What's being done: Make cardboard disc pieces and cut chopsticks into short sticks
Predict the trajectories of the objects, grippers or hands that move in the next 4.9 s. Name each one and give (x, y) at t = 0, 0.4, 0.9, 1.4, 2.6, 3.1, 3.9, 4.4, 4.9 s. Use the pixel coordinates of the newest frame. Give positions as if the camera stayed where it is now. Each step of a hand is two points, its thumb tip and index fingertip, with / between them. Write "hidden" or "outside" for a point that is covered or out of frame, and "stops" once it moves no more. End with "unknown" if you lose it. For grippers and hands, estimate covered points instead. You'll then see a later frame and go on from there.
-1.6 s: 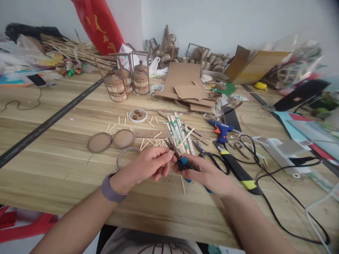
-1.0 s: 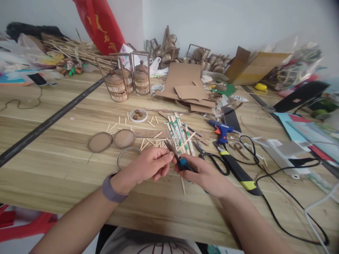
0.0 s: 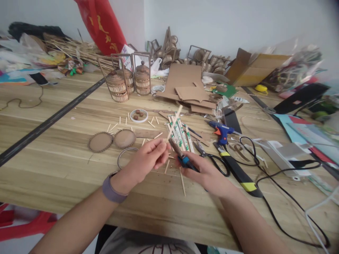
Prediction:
blue-handled pliers: (183, 159) (194, 157) (186, 159) (187, 157) (186, 164) (189, 163) (180, 163) (190, 158) (192, 164)
shorter bare chopstick: (174, 123) (178, 155) (177, 159) (177, 158) (177, 162) (174, 168) (174, 153) (172, 143) (176, 146)
left hand: (169, 142)/(169, 153) (173, 158)/(169, 165) (168, 161)/(169, 165) (170, 160)/(169, 165) (185, 163)/(177, 172) (184, 163)/(177, 173) (180, 162)/(179, 163) (177, 152)/(176, 159) (178, 154)/(175, 164)
right hand: (181, 167)/(178, 165) (186, 155)/(182, 150) (182, 158)/(183, 160) (183, 156)/(185, 159) (177, 165)/(172, 150) (179, 163)/(175, 150) (171, 167)/(174, 147) (176, 162)/(177, 150) (185, 169)/(183, 173)

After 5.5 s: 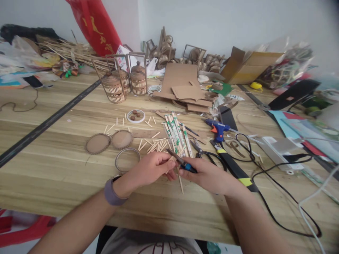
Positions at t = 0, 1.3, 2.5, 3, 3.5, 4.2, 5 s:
blue-handled pliers: (185, 164) (185, 165) (180, 155) (179, 157) (177, 156) (197, 150) (185, 156)
shorter bare chopstick: (179, 154) (182, 155) (171, 156) (172, 157) (172, 157) (184, 154) (171, 160)
left hand: (180, 162)/(175, 173) (178, 163)/(172, 177) (167, 157)/(170, 158) (164, 159)/(167, 160) (163, 159)/(165, 160) (175, 151)/(172, 162) (179, 153)/(174, 163)
right hand: (177, 171)/(174, 178) (176, 167)/(182, 175) (177, 156)/(176, 154) (176, 157)/(179, 159) (177, 157)/(178, 159) (182, 151)/(183, 154) (173, 159)/(175, 142)

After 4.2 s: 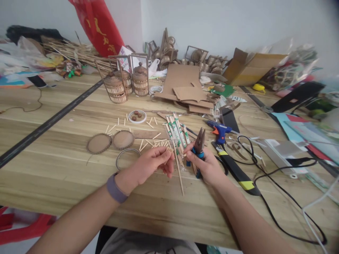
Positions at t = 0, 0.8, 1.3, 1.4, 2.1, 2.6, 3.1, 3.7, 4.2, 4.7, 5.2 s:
blue-handled pliers: (198, 152) (187, 157) (180, 161) (179, 160) (189, 153) (180, 163) (183, 159) (195, 153) (193, 154) (179, 162) (185, 160)
shorter bare chopstick: (185, 155) (172, 161) (169, 163) (169, 163) (165, 150) hidden hidden hidden hidden hidden hidden
full-length bare chopstick: (179, 173) (179, 173) (179, 173) (179, 173) (179, 173) (179, 173) (189, 185) (188, 147) (186, 140) (167, 137) (147, 120)
short cut chopstick piece: (169, 150) hidden hidden hidden hidden (156, 139) (157, 137) hidden hidden hidden hidden
left hand: (177, 152)/(172, 163) (181, 154)/(175, 165) (178, 154)/(175, 161) (178, 156)/(176, 160) (177, 152)/(173, 161) (163, 139)/(164, 146) (160, 137)/(164, 139) (170, 146)/(175, 147) (184, 164)/(183, 176) (178, 155)/(176, 162) (165, 141)/(166, 152)
right hand: (183, 152)/(184, 156) (174, 160)/(176, 143) (168, 166)/(171, 144) (167, 168)/(170, 144) (177, 155)/(178, 142) (180, 168)/(177, 151) (182, 164)/(177, 152) (182, 154)/(184, 155) (180, 152)/(182, 151) (168, 166)/(172, 148) (172, 158)/(174, 161)

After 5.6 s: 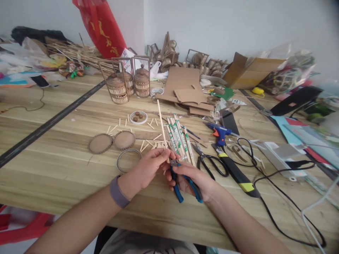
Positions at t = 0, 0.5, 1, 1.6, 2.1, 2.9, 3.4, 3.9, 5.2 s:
blue-handled pliers: (179, 173) (186, 158) (184, 164) (183, 165) (182, 166) (182, 166) (180, 165) (179, 164) (182, 158)
full-length bare chopstick: (162, 127) (163, 120) (184, 134) (189, 141) (189, 141) (190, 142) (188, 139) (189, 137) (197, 152)
left hand: (174, 149)/(173, 159) (170, 146)/(170, 157) (179, 160)/(178, 170) (180, 164)/(179, 174) (181, 164)/(176, 176) (181, 165)/(175, 177) (177, 163)/(170, 175) (175, 162)/(170, 172) (166, 162)/(165, 166)
right hand: (172, 169)/(168, 169) (184, 172)/(179, 165) (185, 176)/(177, 170) (184, 178)/(176, 173) (182, 178)/(179, 176) (183, 179)/(178, 176) (183, 176)/(180, 175) (181, 175)/(177, 172) (178, 159)/(180, 159)

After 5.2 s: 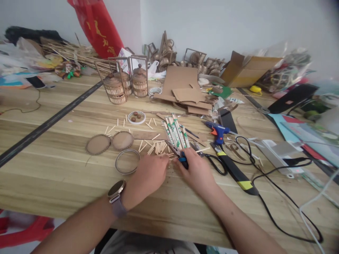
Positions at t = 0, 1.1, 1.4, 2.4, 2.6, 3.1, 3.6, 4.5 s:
blue-handled pliers: (181, 157) (190, 158) (177, 167) (175, 162) (175, 162) (185, 155) (185, 164) (183, 165)
full-length bare chopstick: (195, 152) (188, 156) (190, 153) (170, 143) (169, 143) (167, 136) (174, 140) (181, 147)
left hand: (165, 162)/(164, 165) (173, 153)/(172, 165) (172, 168)/(177, 169) (171, 162)/(178, 160) (170, 161)/(177, 161) (172, 150)/(169, 159) (176, 154)/(173, 165) (180, 161)/(176, 172)
right hand: (177, 158)/(179, 158) (180, 160)/(180, 158) (172, 172)/(168, 153) (168, 169)/(169, 148) (168, 169)/(169, 148) (176, 159)/(176, 156) (178, 170)/(175, 169) (175, 171)/(177, 174)

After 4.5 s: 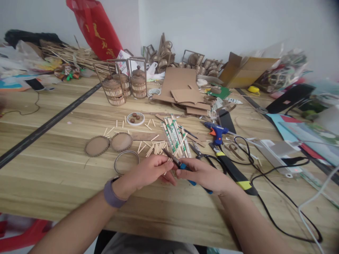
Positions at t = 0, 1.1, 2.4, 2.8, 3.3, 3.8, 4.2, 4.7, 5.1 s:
blue-handled pliers: (182, 166) (181, 167) (192, 156) (180, 159) (178, 160) (196, 155) (185, 160) (182, 164) (186, 160)
full-length bare chopstick: (179, 147) (181, 147) (176, 150) (172, 159) (171, 160) (183, 160) (174, 167) (170, 173) (171, 153)
left hand: (178, 162)/(175, 173) (179, 163)/(174, 174) (172, 158)/(170, 170) (167, 163)/(166, 166) (166, 165)/(163, 170) (175, 164)/(169, 177) (178, 161)/(173, 173) (182, 168)/(176, 180) (176, 156)/(173, 167)
right hand: (174, 172)/(176, 175) (177, 175)/(179, 175) (183, 156)/(182, 151) (176, 159)/(177, 157) (175, 161)/(177, 160) (182, 157)/(185, 160) (177, 162)/(172, 156) (175, 168)/(167, 150) (174, 162)/(174, 145)

